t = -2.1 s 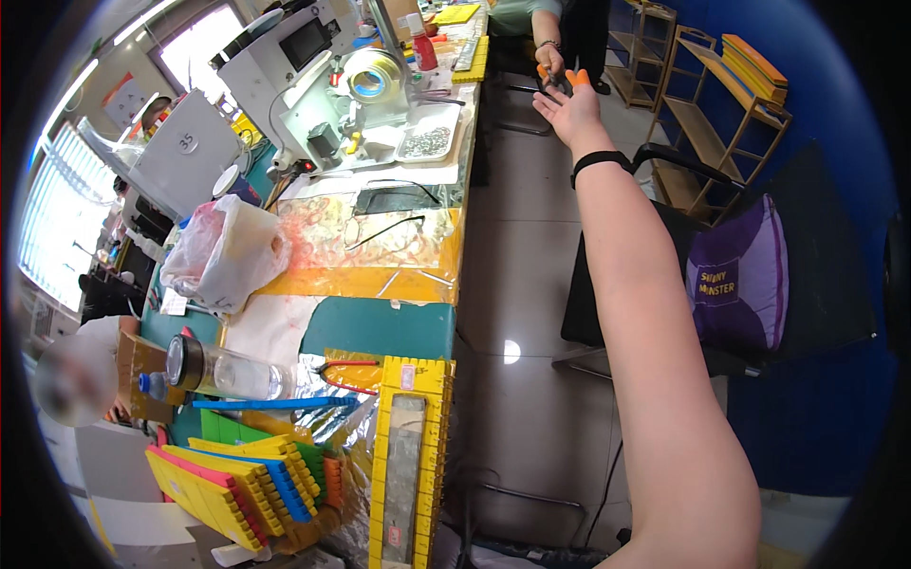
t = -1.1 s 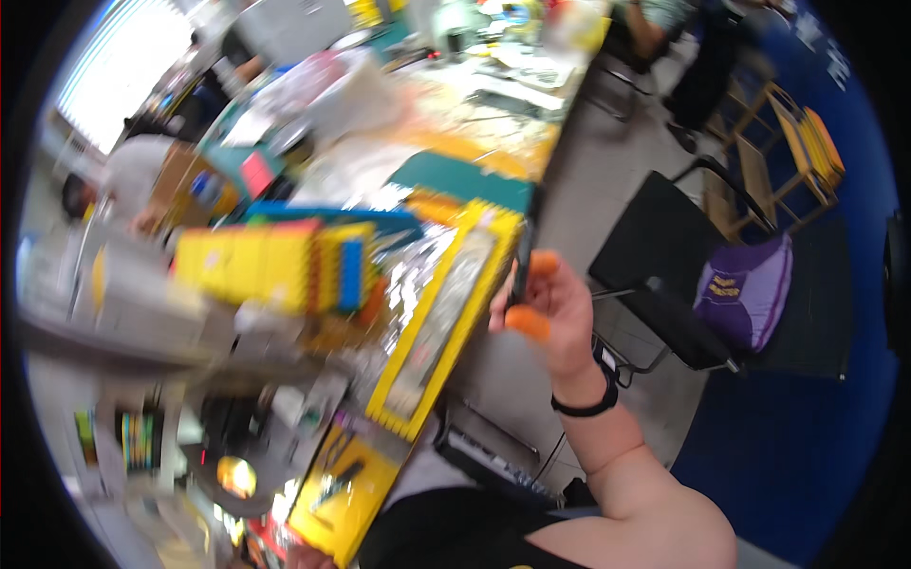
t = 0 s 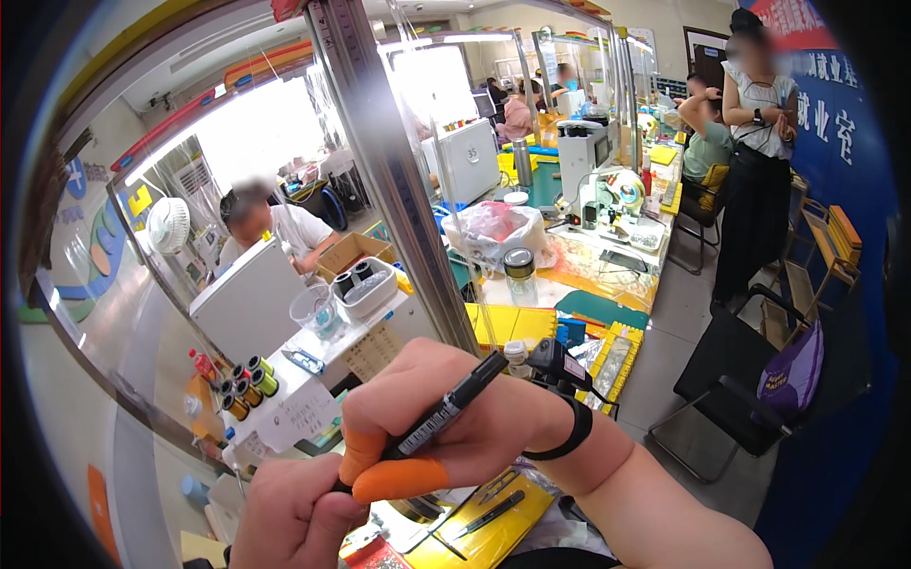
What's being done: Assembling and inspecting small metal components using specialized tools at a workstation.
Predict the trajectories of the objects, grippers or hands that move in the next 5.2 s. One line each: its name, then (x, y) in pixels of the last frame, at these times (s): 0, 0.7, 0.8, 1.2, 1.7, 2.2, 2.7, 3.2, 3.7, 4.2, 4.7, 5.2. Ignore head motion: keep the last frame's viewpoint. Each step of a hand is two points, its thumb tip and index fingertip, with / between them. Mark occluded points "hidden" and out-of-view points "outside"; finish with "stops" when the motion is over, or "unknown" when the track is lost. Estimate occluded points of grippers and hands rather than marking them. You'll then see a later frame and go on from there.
black marker pen: (431, 420) (439, 172) (457, 172) (450, 176) (447, 176) (444, 179) (422, 174) (420, 176) (430, 177) (430, 178) (439, 180) (463, 429)
small black pen cap: (342, 485) hidden hidden hidden hidden hidden hidden hidden hidden hidden hidden (324, 519)
left hand: (361, 488)/(365, 499) (241, 528)/(273, 550) (246, 534)/(275, 555) (245, 534)/(272, 553) (245, 525)/(273, 545) (248, 524)/(277, 544) (252, 523)/(280, 543) (254, 527)/(280, 545) (257, 525)/(284, 540) (260, 527)/(285, 539) (263, 530)/(289, 546) (328, 516)/(341, 510)
right hand: (366, 509)/(380, 468) (373, 170)/(403, 139) (392, 151)/(426, 129) (385, 151)/(417, 137) (383, 147)/(414, 134) (374, 157)/(412, 142) (363, 146)/(398, 136) (360, 142)/(395, 132) (366, 146)/(404, 132) (370, 145)/(404, 136) (378, 156)/(415, 139) (433, 453)/(421, 433)

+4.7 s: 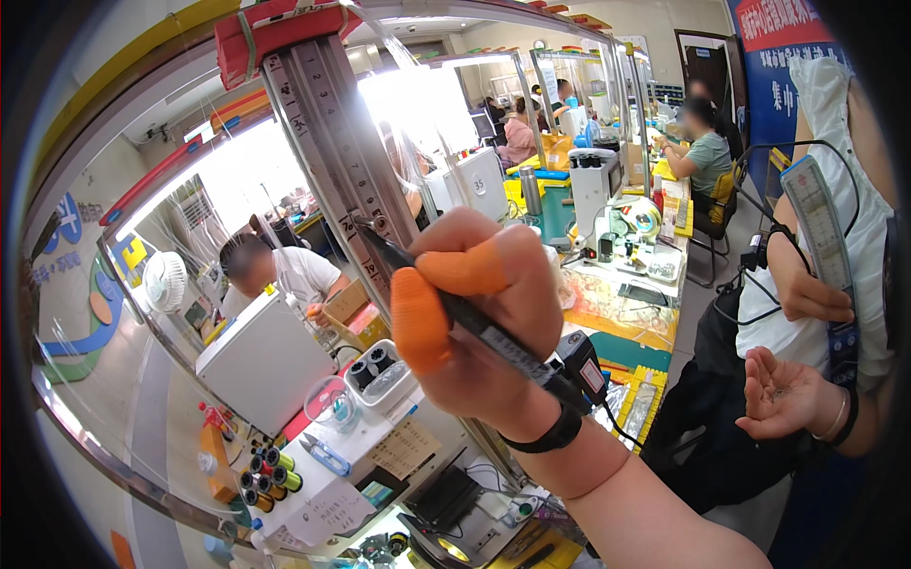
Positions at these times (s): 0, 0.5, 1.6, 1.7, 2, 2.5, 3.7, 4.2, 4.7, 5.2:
black marker pen: (473, 321) (511, 547) outside outside (550, 562) (691, 549) (681, 545) (669, 540) (658, 535) (570, 558)
small black pen cap: hidden outside outside outside outside outside outside outside (628, 565) hidden
bunch of small metal parts: (779, 393) (779, 393) (779, 393) (779, 393) (779, 393) (779, 393) hidden hidden (586, 539) hidden
left hand: outside outside outside outside outside (576, 416)/(622, 395) (595, 477)/(641, 460) (559, 503)/(611, 480) (551, 508)/(602, 479) outside
right hand: (388, 283)/(438, 271) outside/(466, 562) outside outside outside outside/(675, 558) (676, 555)/(661, 554) (640, 565)/(631, 561) (638, 549)/(635, 546) outside/(558, 568)

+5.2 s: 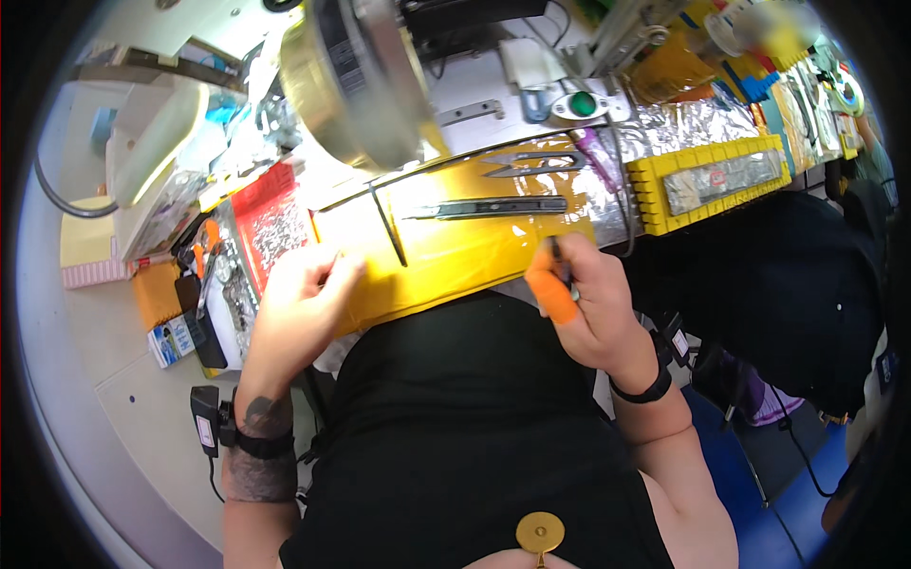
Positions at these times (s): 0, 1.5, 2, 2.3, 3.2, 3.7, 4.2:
black marker pen: (558, 260) (462, 298) (750, 150) (678, 119) (671, 122) (668, 123) hidden
small black pen cap: hidden (415, 307) (730, 128) (655, 122) hidden hidden hidden
left hand: (345, 248)/(336, 288) (318, 292)/(316, 294) (250, 357)/(274, 325) (284, 347)/(297, 321) outside (223, 368)/(216, 331) unknown
right hand: (533, 277)/(543, 267) (492, 301)/(475, 264) (767, 171)/(777, 144) (710, 133)/(694, 112) unknown

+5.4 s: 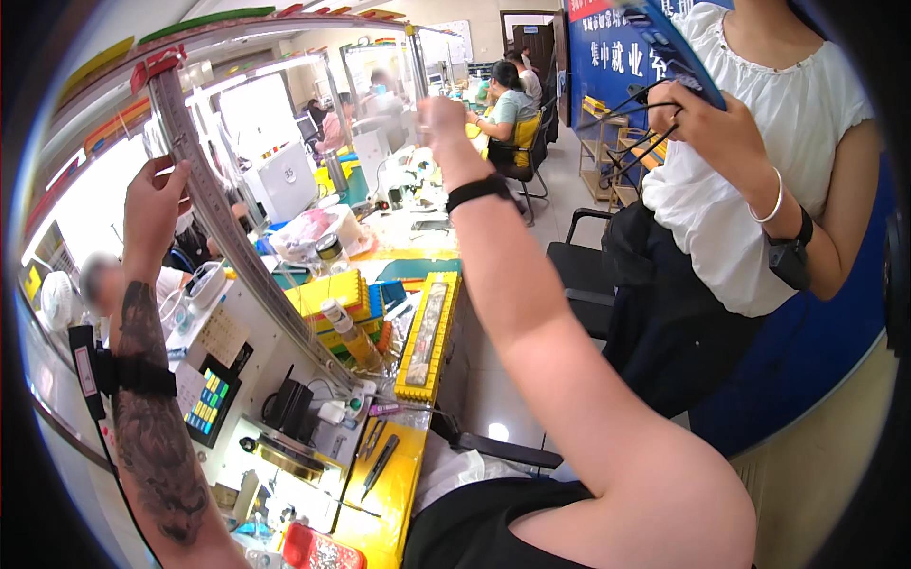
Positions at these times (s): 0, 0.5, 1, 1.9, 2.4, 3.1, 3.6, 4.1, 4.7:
left hand: (154, 203)/(149, 205) (110, 243)/(95, 232) (137, 212)/(113, 182) (112, 224)/(116, 215) (102, 233)/(110, 226) (103, 228)/(108, 220) (99, 235)/(103, 229) (120, 218)/(124, 214) (111, 222)/(117, 215)
right hand: (362, 130)/(357, 136) (267, 199)/(266, 196) (400, 211)/(396, 203) (404, 218)/(408, 205) (398, 231)/(402, 227) (390, 241)/(397, 232) (391, 248)/(396, 239) (401, 228)/(405, 222) (372, 178)/(406, 173)

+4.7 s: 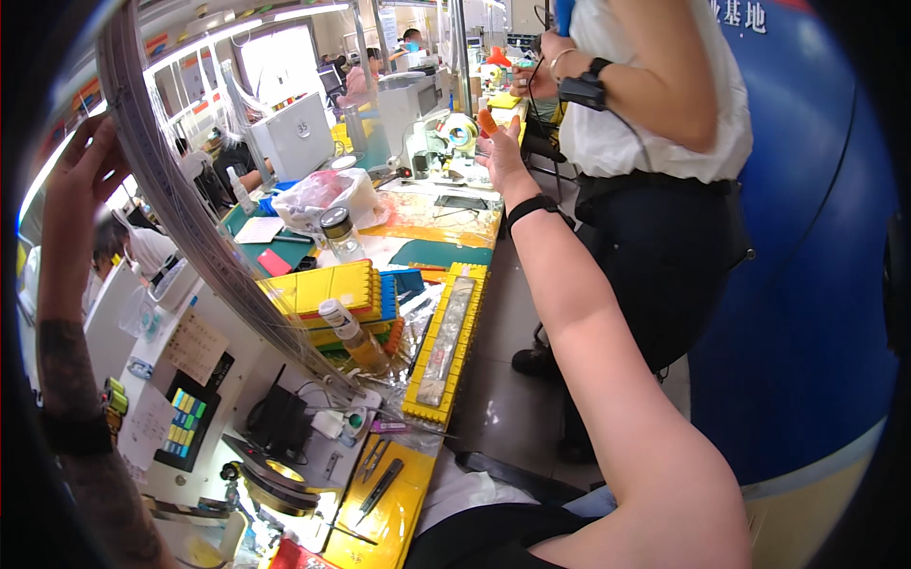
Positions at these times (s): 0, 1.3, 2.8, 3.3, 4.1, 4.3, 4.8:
orange-handled hex key: (497, 57) (215, 40) (179, 58) (143, 96) (174, 74) (165, 56) (155, 71)
small metal sliding stop: hidden hidden (138, 106) (127, 110) (129, 106) (129, 82) (125, 81)
left hand: (107, 127)/(122, 116) (124, 106)/(124, 89) (135, 110)/(139, 85) (131, 110)/(138, 79) (132, 104)/(140, 82) (128, 83)/(138, 73) (127, 80)/(138, 70)
right hand: (481, 114)/(517, 119) (153, 80)/(178, 55) (142, 97)/(157, 48) (138, 99)/(122, 73) (164, 80)/(145, 55) (170, 45)/(135, 38) (160, 47)/(124, 46)

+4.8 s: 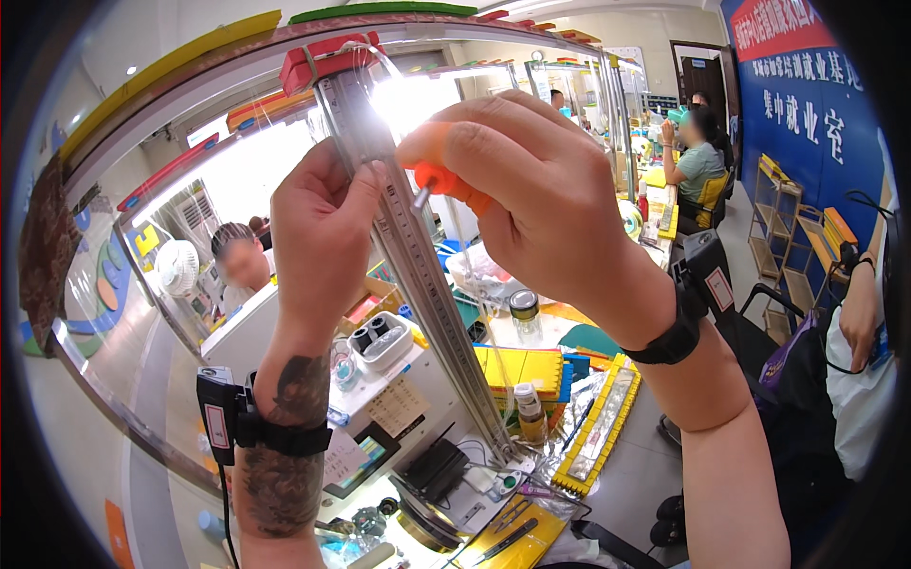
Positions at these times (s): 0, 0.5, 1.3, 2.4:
orange-handled hex key: (434, 176) (429, 178) (444, 149) (428, 124)
small metal sliding stop: (373, 161) (370, 161) (360, 139) (359, 125)
left hand: (378, 162)/(386, 151) (374, 159)/(383, 151) (361, 146)/(363, 134) (354, 130)/(356, 133)
right hand: (455, 163)/(419, 153) (456, 148)/(425, 139) (446, 126)/(414, 127) (432, 136)/(415, 136)

